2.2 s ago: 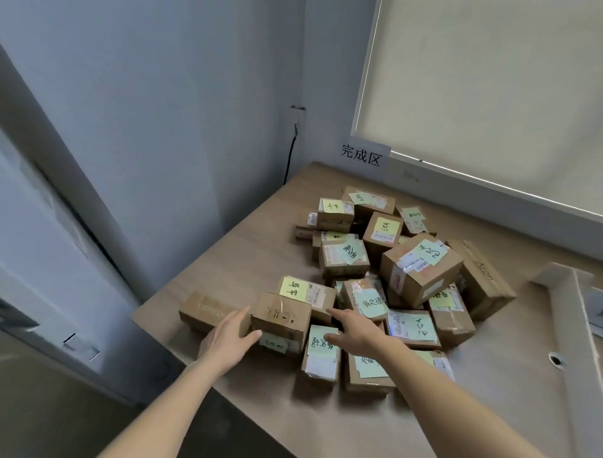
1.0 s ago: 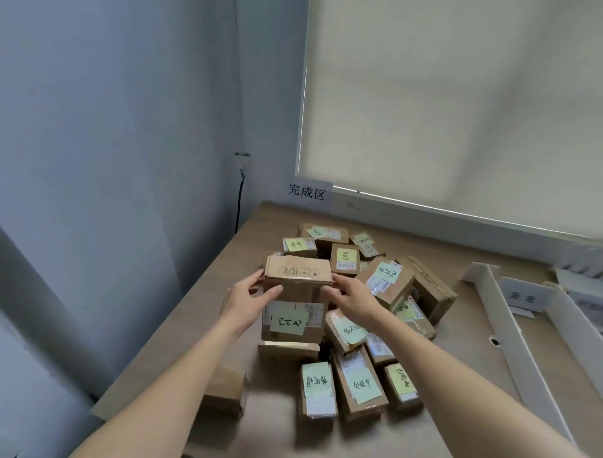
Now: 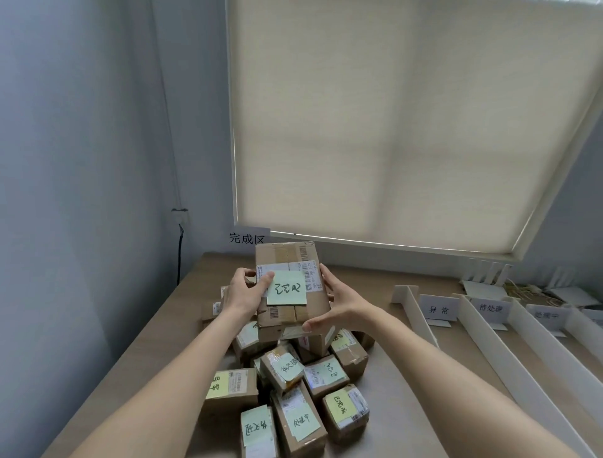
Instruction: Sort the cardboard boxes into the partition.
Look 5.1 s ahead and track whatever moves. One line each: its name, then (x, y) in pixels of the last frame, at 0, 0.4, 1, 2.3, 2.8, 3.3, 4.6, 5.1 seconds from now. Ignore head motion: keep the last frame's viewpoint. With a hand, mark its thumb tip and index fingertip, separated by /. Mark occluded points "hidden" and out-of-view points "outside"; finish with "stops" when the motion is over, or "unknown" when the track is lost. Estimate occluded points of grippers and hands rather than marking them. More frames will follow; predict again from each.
cardboard box with green note and white shipping label: (291, 288) (344, 283) (451, 311) hidden hidden hidden outside outside
left hand: (273, 270)/(257, 271) (338, 296)/(315, 262) (446, 343)/(412, 288) unknown
right hand: (304, 332)/(317, 265) (355, 310)/(360, 265) (469, 343)/(461, 291) unknown

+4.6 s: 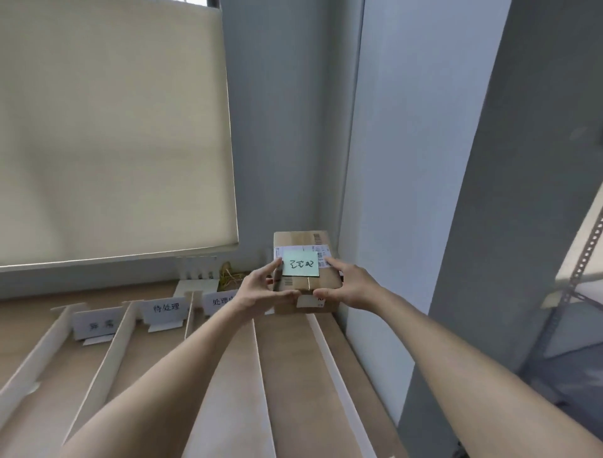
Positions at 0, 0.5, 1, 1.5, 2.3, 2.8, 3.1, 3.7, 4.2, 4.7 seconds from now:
cardboard box with green note and white shipping label: (305, 270) (295, 310) (291, 339) (284, 340) (280, 323) stops
left hand: (302, 297)/(281, 261) (298, 324)/(279, 300) (291, 349)/(278, 330) (284, 349)/(271, 333) (281, 329)/(269, 315) (280, 326)/(269, 312) (280, 327)/(269, 314) (264, 319)/(255, 305) (262, 337)/(251, 325) (262, 337)/(252, 323)
right hand: (314, 294)/(326, 257) (308, 320)/(312, 291) (299, 346)/(304, 325) (298, 336)/(294, 326) (286, 326)/(289, 310) (286, 323)/(289, 308) (286, 325)/(290, 310) (288, 321)/(290, 308) (280, 325)/(281, 312) (281, 326)/(283, 312)

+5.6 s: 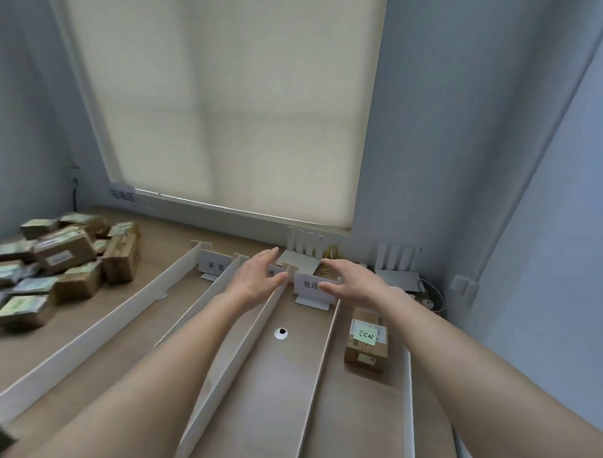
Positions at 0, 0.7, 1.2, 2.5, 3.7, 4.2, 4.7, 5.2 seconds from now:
left hand: (285, 273)/(275, 245) outside unknown
right hand: (319, 282)/(322, 255) outside outside outside outside outside outside outside

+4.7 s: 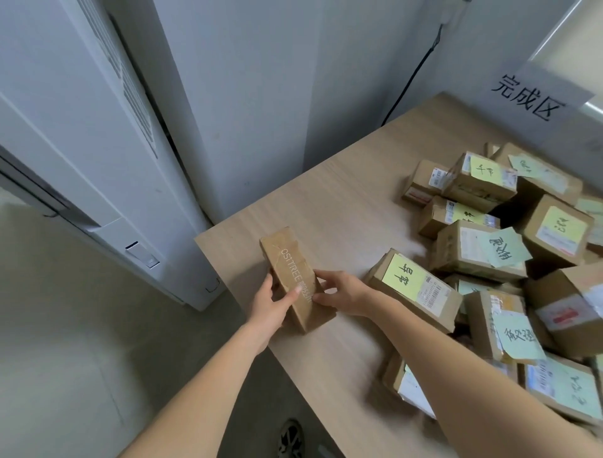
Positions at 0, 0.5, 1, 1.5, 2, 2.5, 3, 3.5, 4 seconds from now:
long narrow cardboard box with yellow note: (297, 279) (304, 288) outside hidden hidden hidden hidden outside outside
left hand: (300, 286)/(271, 269) (285, 312)/(284, 272) outside/(405, 383) unknown
right hand: (316, 297)/(305, 275) (311, 301)/(340, 263) outside unknown

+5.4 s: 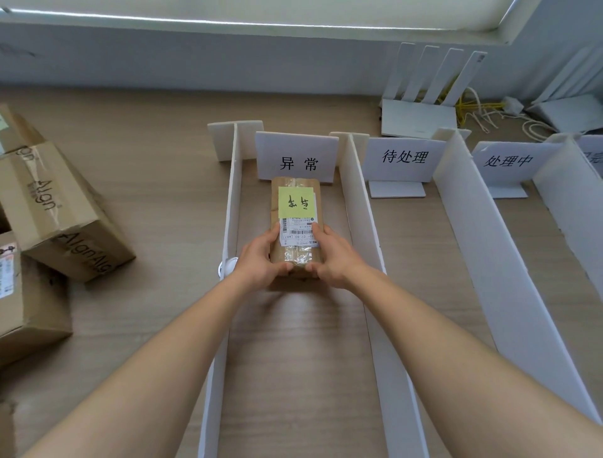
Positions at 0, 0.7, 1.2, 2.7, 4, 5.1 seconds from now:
left hand: (290, 266)/(279, 223) (284, 257)/(271, 212) outside unknown
right hand: (307, 266)/(315, 220) (320, 265)/(320, 226) (23, 62)/outside unknown

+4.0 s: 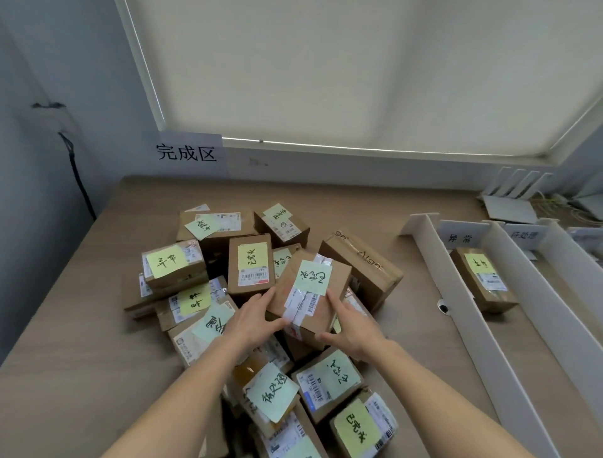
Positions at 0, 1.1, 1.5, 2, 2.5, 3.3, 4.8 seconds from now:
cardboard box with green note and red-printed white tape: (309, 295) (416, 249) outside hidden hidden hidden outside
left hand: (290, 316)/(273, 282) (425, 280)/(419, 232) outside unknown
right hand: (316, 335)/(330, 285) (453, 293)/(480, 241) outside unknown

